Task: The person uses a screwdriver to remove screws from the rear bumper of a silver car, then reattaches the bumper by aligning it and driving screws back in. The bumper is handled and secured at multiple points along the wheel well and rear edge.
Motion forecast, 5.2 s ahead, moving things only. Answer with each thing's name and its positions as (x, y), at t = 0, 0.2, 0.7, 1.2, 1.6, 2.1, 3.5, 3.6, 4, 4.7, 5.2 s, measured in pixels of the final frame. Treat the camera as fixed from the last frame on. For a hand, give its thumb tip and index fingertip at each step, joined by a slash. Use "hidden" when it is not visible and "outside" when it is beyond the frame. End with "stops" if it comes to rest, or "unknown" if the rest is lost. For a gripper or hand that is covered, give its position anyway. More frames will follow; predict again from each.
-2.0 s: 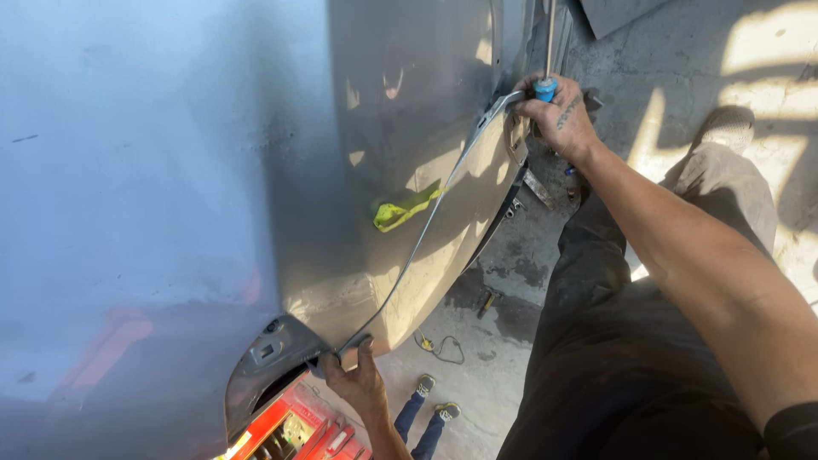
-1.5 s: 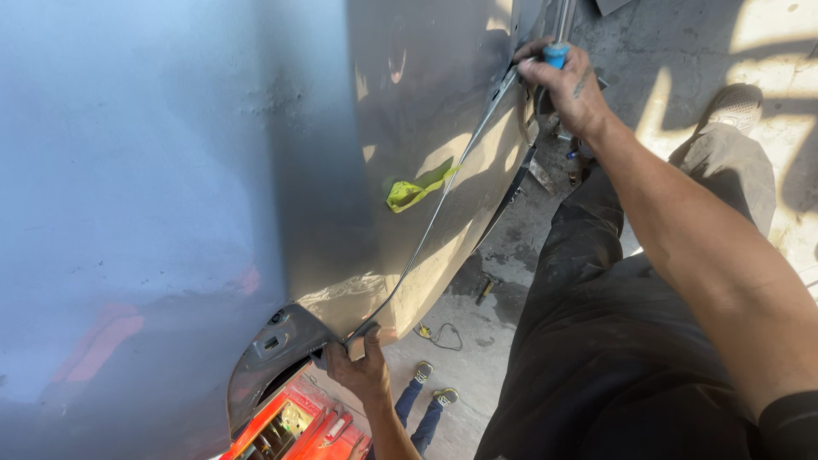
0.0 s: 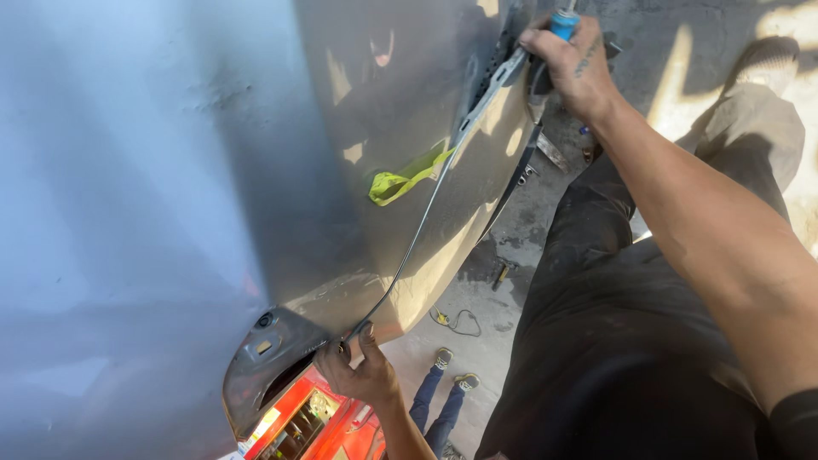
long screwdriver with blue and black handle: (565, 20) (568, 21) (531, 62) (537, 55) (542, 31) (590, 23) (543, 89) (543, 89) (623, 117) (646, 177) (688, 132)
silver rear bumper cover: (454, 207) (459, 205) (459, 204) (454, 205) (456, 205) (465, 214) (506, 193) (513, 197) (504, 193) (450, 220) (453, 222)
left hand: (367, 326)/(349, 337) (364, 323)/(341, 334) (357, 333)/(340, 351) (354, 340)/(341, 338) (362, 329)/(357, 341) (359, 317)/(353, 324) (501, 158)/(472, 119) (501, 150)/(473, 124) (503, 147)/(475, 120) (523, 143)/(481, 103) (517, 140)/(473, 109)
right hand: (533, 40)/(526, 43) (529, 38)/(525, 40) (504, 70)/(498, 73) (504, 61)/(501, 68) (510, 47)/(509, 54) (559, 44)/(559, 46) (526, 101)/(513, 87) (525, 101)/(515, 77) (601, 124)/(599, 104) (626, 189)/(632, 177) (701, 153)/(686, 113)

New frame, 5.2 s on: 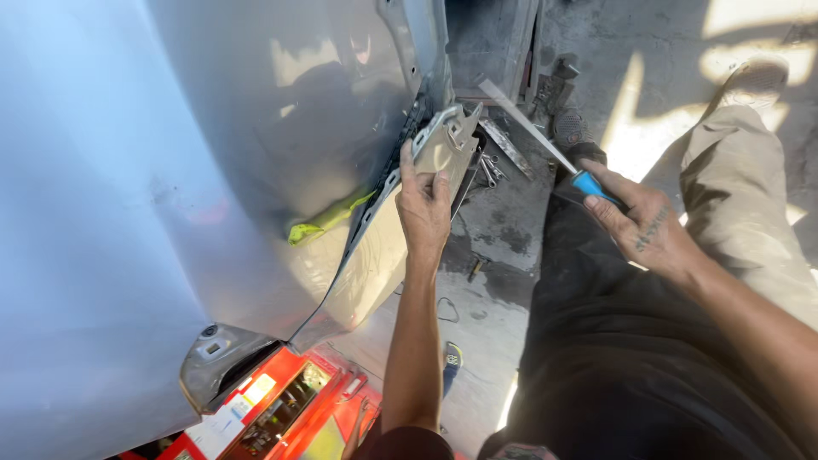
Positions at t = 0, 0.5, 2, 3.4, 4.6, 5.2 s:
long screwdriver with blue and black handle: (583, 180) (560, 131) (558, 135) (568, 124) (542, 165) (550, 144)
silver rear bumper cover: (383, 245) (393, 239) (387, 233) (403, 218) (405, 225) (390, 241)
left hand: (442, 175)/(405, 145) (442, 169)/(403, 154) (443, 176)/(409, 157) (483, 106)/(504, 109) (467, 166)/(448, 147) (490, 135)/(474, 103)
right hand: (589, 202)/(585, 162) (575, 143)/(558, 124) (575, 145)/(556, 123) (596, 131)/(576, 110) (557, 192)/(530, 163) (575, 150)/(560, 124)

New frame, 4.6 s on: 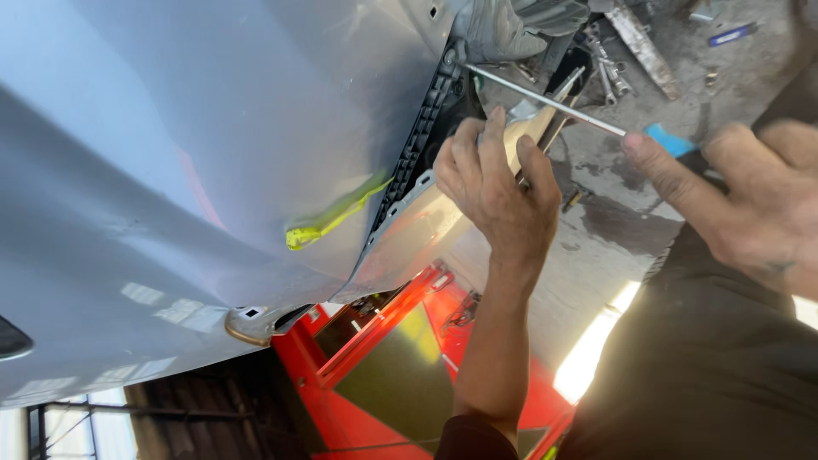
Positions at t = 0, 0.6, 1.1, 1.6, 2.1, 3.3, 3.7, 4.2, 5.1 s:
long screwdriver with blue and black handle: (656, 141) (676, 113) (693, 93) (653, 119) (621, 144) (663, 99) (672, 91) (679, 90) (671, 101)
silver rear bumper cover: (428, 224) (413, 233) (418, 226) (420, 225) (419, 220) (412, 234) stops
left hand: (526, 141)/(499, 114) (571, 91)/(549, 37) (572, 71)/(556, 33) (560, 68)/(547, 35) (560, 68)/(545, 33) (553, 66)/(532, 31) (550, 64)/(533, 31) (548, 70)/(538, 27) (549, 69)/(533, 32)
right hand: (673, 187)/(634, 138) (719, 134)/(708, 73) (742, 145)/(724, 75) (723, 149)/(693, 132) (654, 203)/(631, 124) (717, 137)/(689, 68) (746, 144)/(712, 57) (743, 119)/(706, 53) (737, 137)/(706, 54)

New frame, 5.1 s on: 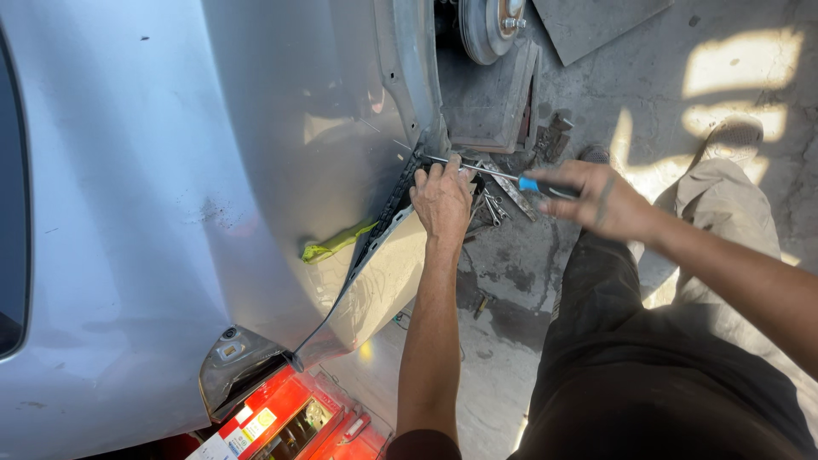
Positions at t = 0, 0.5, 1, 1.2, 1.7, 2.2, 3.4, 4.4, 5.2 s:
left hand: (464, 174)/(454, 156) (465, 174)/(454, 156) (418, 167)/(416, 159) (412, 175)/(408, 160) (415, 185)/(411, 161) (413, 190)/(411, 159) (413, 190)/(413, 159) (408, 195)/(406, 161) (404, 194)/(402, 163)
right hand: (555, 197)/(534, 165) (554, 190)/(536, 166) (553, 186)/(537, 167) (551, 186)/(528, 164) (549, 190)/(528, 179) (540, 198)/(520, 173) (537, 182)/(534, 194) (531, 186)/(527, 195) (533, 195)/(537, 188)

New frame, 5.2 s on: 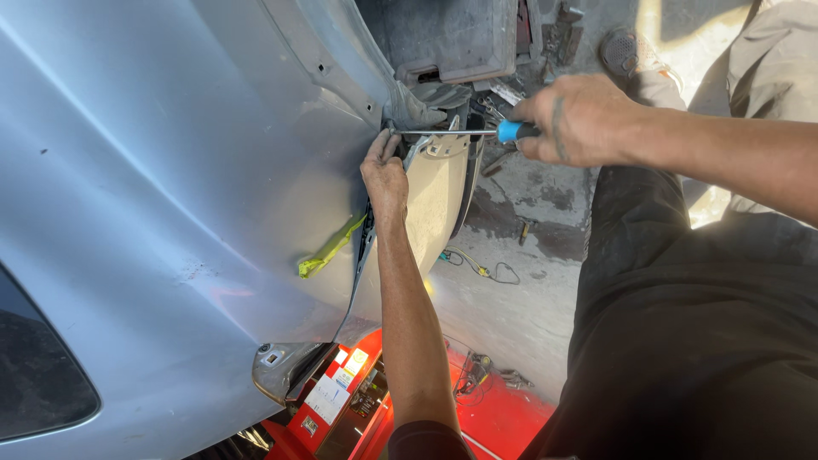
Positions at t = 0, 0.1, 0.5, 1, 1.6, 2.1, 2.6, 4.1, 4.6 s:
long screwdriver with blue and black handle: (505, 132) (504, 132) (506, 133) (502, 134) (497, 133) (494, 139) (475, 127) (469, 136) (470, 135)
left hand: (394, 165)/(385, 130) (393, 164)/(385, 129) (393, 165)/(384, 130) (392, 167)/(384, 130) (392, 164)/(386, 130) (393, 159)/(387, 127) (391, 148)/(392, 130) (393, 134)/(388, 128) (386, 140)/(384, 130)
right hand: (523, 142)/(530, 130) (516, 133)/(521, 138) (520, 145)/(510, 124) (513, 133)/(498, 108) (508, 146)/(494, 128) (502, 137)/(495, 134) (509, 155)/(515, 152) (491, 155)/(470, 130) (477, 147)/(482, 147)

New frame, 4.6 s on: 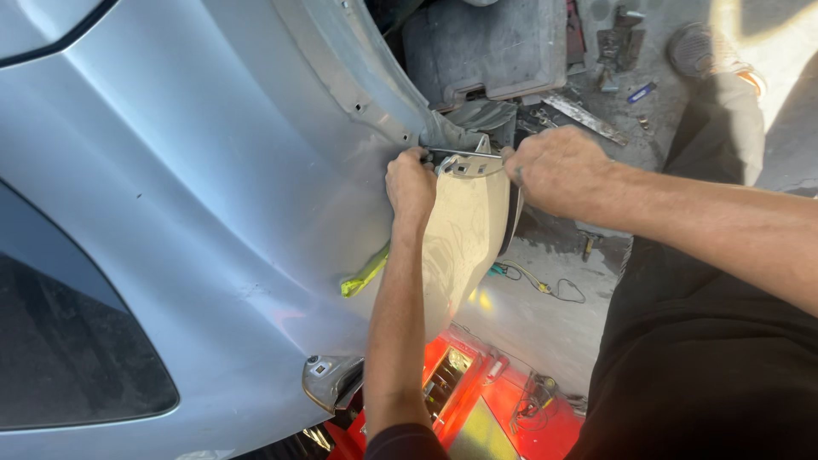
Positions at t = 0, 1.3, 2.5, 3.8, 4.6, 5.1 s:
long screwdriver with blue and black handle: (506, 157) (525, 159) (493, 150) (470, 159) (448, 167) (450, 155)
silver rear bumper cover: (445, 258) (445, 258) (418, 263) (442, 249) (447, 244) (448, 241)
small metal screw: hidden hidden (449, 203) (435, 237) (415, 254) (456, 222)
left hand: (427, 163)/(425, 154) (418, 161)/(419, 159) (459, 205)/(453, 201) (439, 233)/(439, 227) (418, 247)/(414, 242) (433, 239)/(429, 234)
right hand: (514, 169)/(520, 168) (522, 172)/(512, 158) (478, 167)/(476, 143) (449, 173)/(459, 144) (436, 172)/(444, 162) (439, 162)/(444, 142)

